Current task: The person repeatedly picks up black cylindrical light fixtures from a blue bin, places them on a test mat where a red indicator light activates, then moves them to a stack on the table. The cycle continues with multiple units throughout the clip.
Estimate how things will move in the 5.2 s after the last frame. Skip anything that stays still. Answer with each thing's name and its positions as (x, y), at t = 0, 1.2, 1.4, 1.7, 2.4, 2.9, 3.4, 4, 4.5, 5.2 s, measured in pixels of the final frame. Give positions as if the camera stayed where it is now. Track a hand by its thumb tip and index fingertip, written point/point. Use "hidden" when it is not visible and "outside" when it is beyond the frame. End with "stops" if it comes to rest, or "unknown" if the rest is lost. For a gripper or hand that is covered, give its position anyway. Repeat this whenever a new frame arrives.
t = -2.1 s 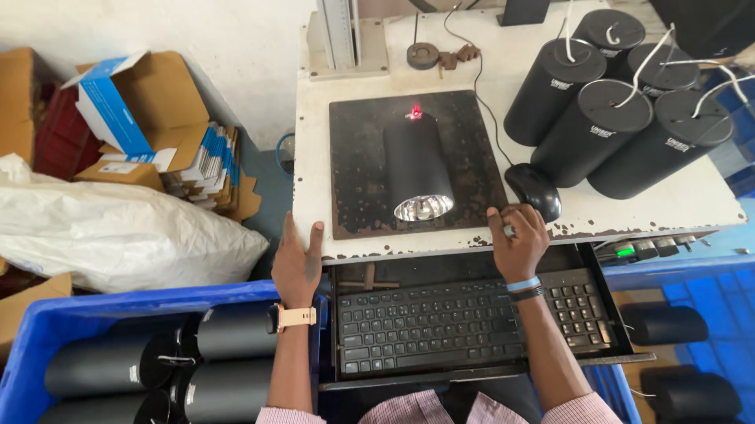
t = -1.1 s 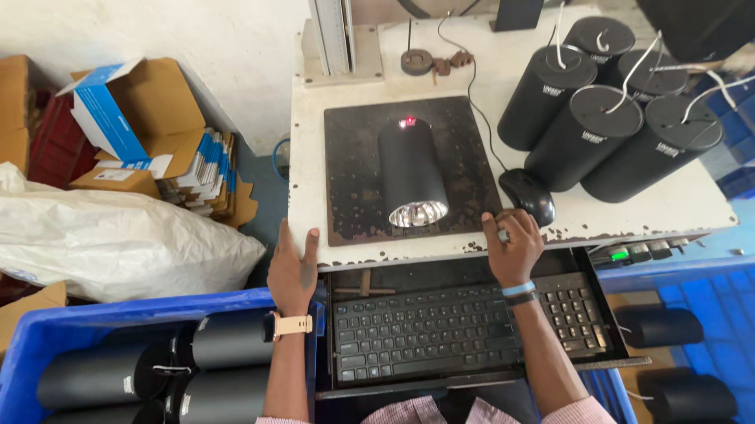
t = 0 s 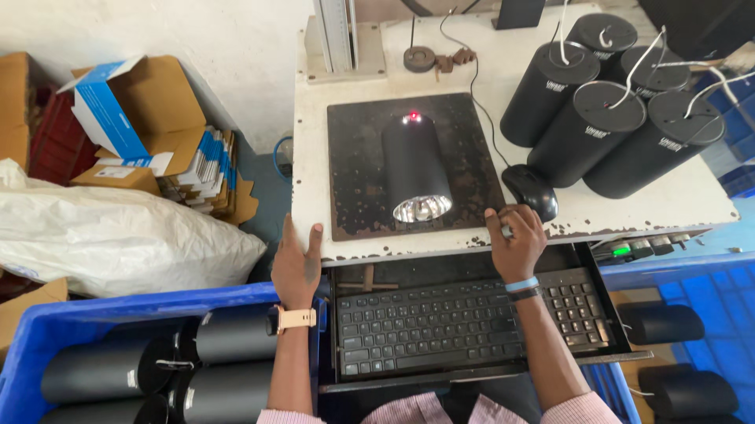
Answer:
black cylindrical light fixture: (415, 168) (415, 168) (415, 168) (415, 168) (407, 167) (646, 196) (629, 163) (615, 122) (610, 104) (632, 103)
black cylindrical light fixture: (654, 144) (654, 144) (654, 144) (654, 144) (654, 144) (654, 144) (654, 144) (691, 95) (681, 104) (686, 110)
left hand: (320, 226)/(289, 215) (319, 227)/(288, 217) (320, 227)/(290, 217) (319, 227)/(290, 217) (318, 225)/(290, 215) (322, 226)/(289, 217) (317, 226)/(286, 217) (320, 225)/(288, 215) (320, 229)/(287, 215) (356, 238)/(335, 224)
right hand: (488, 210)/(500, 227) (488, 211)/(500, 227) (488, 212)/(500, 227) (487, 213)/(500, 229) (394, 160)/(450, 120) (600, 199)/(721, 176) (587, 170)/(703, 139) (593, 136)/(694, 112) (594, 130)/(662, 116) (687, 302)/(684, 304)

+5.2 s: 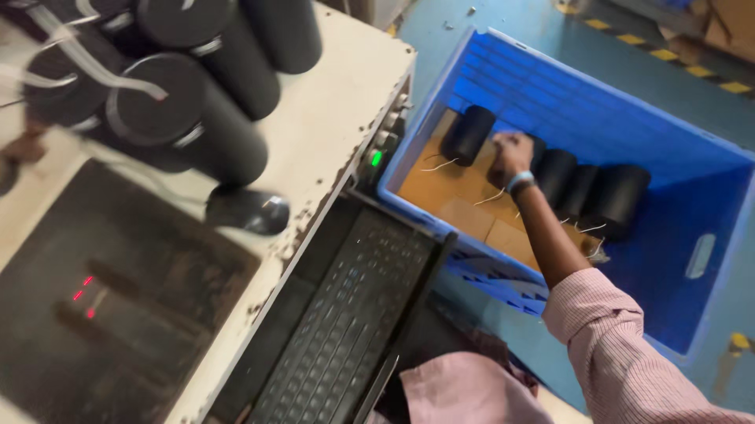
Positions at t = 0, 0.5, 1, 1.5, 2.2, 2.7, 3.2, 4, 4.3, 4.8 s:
black cylindrical light fixture: (467, 134) (492, 140) (531, 113) (505, 213) (108, 351) (109, 350) (111, 349) (107, 355) (102, 360) (83, 377)
right hand: (495, 132)/(496, 133) (475, 148)/(489, 158) (561, 139)/(537, 125) (519, 278)/(480, 158) (93, 391)/(94, 284) (189, 358)/(156, 313) (210, 365)/(158, 309) (206, 345)/(159, 307) (204, 346)/(155, 314) (282, 340)/(278, 315)

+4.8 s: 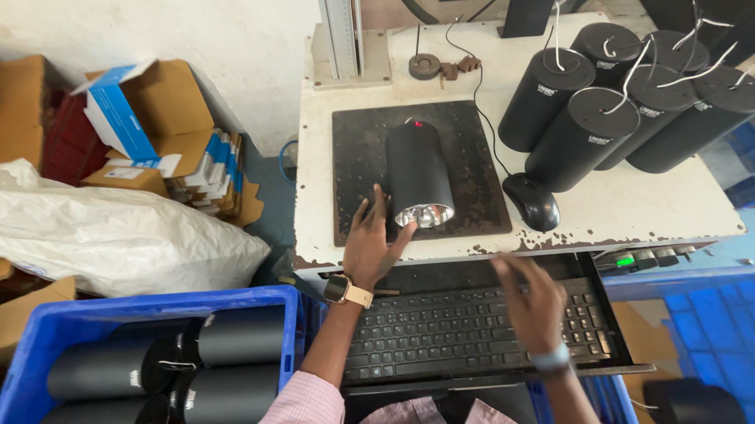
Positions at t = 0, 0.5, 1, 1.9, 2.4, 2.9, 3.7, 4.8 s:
left hand: (414, 225)/(373, 185) (389, 239)/(335, 185) (333, 235)/(289, 216) stops
right hand: (495, 268)/(498, 255) (492, 343)/(504, 342) (473, 204)/(477, 207) (468, 214)/(472, 217) stops

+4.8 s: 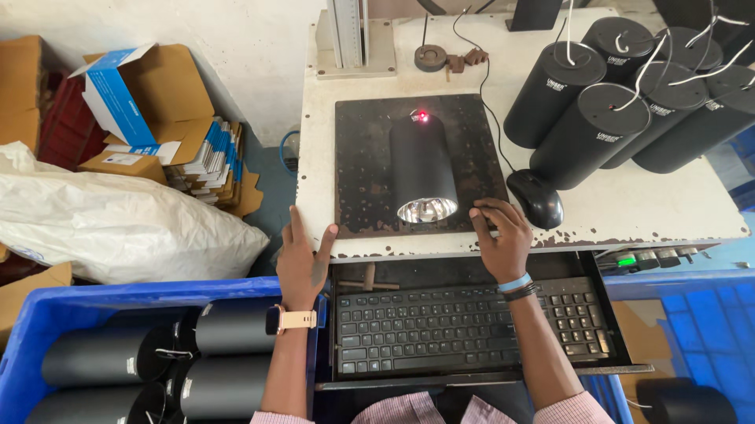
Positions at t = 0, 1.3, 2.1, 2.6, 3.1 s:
right hand: (473, 210)/(478, 213) (474, 211)/(478, 213) (472, 212)/(476, 213) (473, 222)/(476, 219) (398, 160)/(450, 129)

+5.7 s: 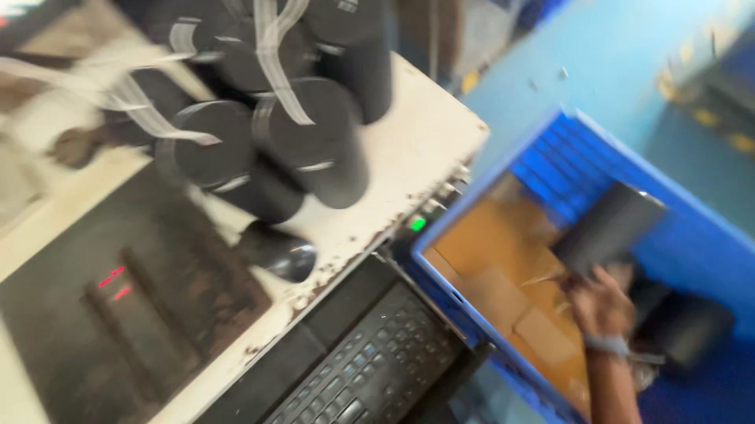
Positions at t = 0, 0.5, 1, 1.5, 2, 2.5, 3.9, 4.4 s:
black cylindrical light fixture: (608, 230) (556, 316) (64, 375) (60, 360) (81, 348) (82, 349) (92, 344) (92, 344)
right hand: (598, 262)/(589, 247) (575, 387)/(548, 292) (57, 391)/(97, 277) (131, 379)/(120, 309) (170, 348)/(141, 309) (170, 350)/(141, 309) (302, 403)/(311, 378) (252, 382)/(273, 362)

